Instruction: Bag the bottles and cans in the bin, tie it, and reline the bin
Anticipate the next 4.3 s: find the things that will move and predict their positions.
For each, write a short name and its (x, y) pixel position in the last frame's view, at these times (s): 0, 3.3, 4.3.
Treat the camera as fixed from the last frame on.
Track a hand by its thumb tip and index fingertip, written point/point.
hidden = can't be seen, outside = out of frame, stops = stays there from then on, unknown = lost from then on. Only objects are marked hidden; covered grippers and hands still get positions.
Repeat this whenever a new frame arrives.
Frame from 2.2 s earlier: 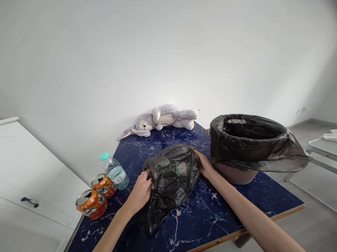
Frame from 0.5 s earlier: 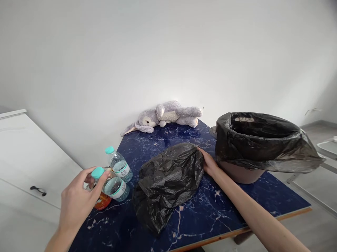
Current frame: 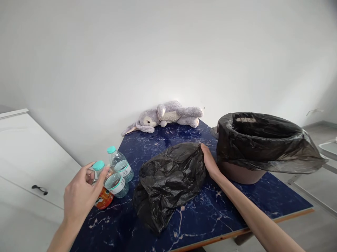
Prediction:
left hand: (107, 168)/(97, 167) (162, 210)/(162, 188) (163, 198)/(162, 180)

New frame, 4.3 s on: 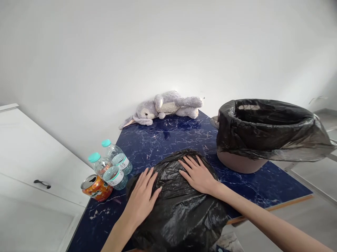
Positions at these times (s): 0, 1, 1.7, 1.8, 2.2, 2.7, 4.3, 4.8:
loose black plastic bag: (178, 203) (172, 195) (176, 177) (177, 178) (183, 179) (175, 182) (175, 179) (193, 184)
left hand: (161, 189)/(160, 172) (130, 219)/(142, 210) (195, 192)/(194, 169) (194, 186)/(192, 168) (186, 176)/(184, 163) (160, 176)/(160, 163) (124, 203)/(124, 197) unknown
right hand: (180, 173)/(178, 160) (217, 209)/(203, 189) (212, 174)/(212, 177) (212, 174)/(211, 172) (189, 182)/(186, 167) (190, 179)/(186, 165) (154, 197)/(160, 206) unknown

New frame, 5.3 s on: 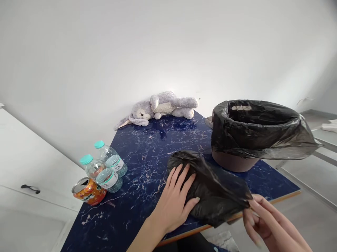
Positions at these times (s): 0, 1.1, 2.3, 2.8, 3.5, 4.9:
loose black plastic bag: (208, 189) (202, 191) (189, 183) (193, 180) (201, 175) (175, 150)
left hand: (196, 199)/(197, 174) (195, 203)/(198, 179) (179, 177)/(182, 168) (188, 184)/(190, 168) (183, 181)/(185, 163) (150, 166)/(150, 163)
right hand: (247, 196)/(247, 213) (196, 186)/(194, 167) (196, 178)/(194, 179) (189, 168)/(183, 161) (185, 177)/(182, 163) (168, 167)/(172, 155)

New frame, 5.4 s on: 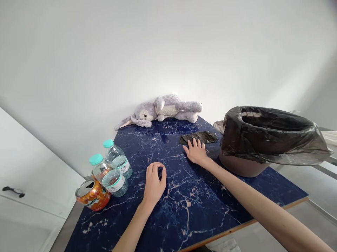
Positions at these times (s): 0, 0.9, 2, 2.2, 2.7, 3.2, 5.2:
loose black plastic bag: (199, 138) (208, 135) stops
left hand: (164, 169)/(164, 168) (165, 171)/(168, 171) (168, 171)/(170, 170) (167, 170)/(168, 168) (166, 186)/(161, 170) (170, 199)/(165, 181) (170, 199)/(164, 182)
right hand: (186, 147)/(190, 141) (179, 166)/(182, 156) (178, 166)/(180, 156) (177, 168)/(180, 156) (179, 175)/(178, 161) (188, 188)/(183, 171) (284, 139)/(278, 123)

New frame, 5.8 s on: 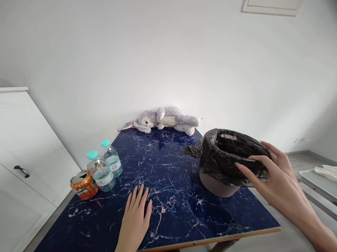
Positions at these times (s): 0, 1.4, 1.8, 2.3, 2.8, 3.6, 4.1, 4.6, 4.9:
small bin with black liner: (231, 162) (175, 174) (174, 174) (175, 174) (175, 174) (173, 175) stops
left hand: (150, 204)/(149, 188) (149, 205)/(149, 188) (149, 205)/(149, 188) (149, 205)/(149, 188) (149, 205)/(149, 188) (146, 206)/(149, 189) (139, 200)/(138, 183) (136, 190)/(135, 173) (103, 154)/(93, 145)
right hand: (241, 166)/(245, 160) (199, 184)/(200, 158) (202, 191)/(206, 165) (211, 157)/(201, 151) (193, 144)/(191, 143) unknown

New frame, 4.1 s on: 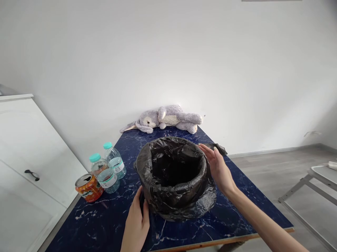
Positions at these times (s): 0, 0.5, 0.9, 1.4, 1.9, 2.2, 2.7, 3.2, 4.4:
clear plastic bottle with teal cap: (106, 176) (106, 176) (106, 177) (125, 167) (156, 152) (162, 166) (160, 177) stops
clear plastic bottle with teal cap: (115, 162) (115, 162) (115, 162) (115, 162) (115, 162) (115, 162) (115, 162) (117, 160) (170, 145)
left hand: (143, 201)/(141, 184) (139, 192)/(137, 175) (105, 156)/(94, 148) unknown
right hand: (215, 148)/(199, 145) (223, 185)/(212, 174) (220, 187)/(214, 184) (219, 187)/(213, 186) (218, 189)/(212, 188) (217, 188)/(211, 189) (215, 189)/(209, 191) (214, 191)/(209, 192) (214, 192)/(210, 193)

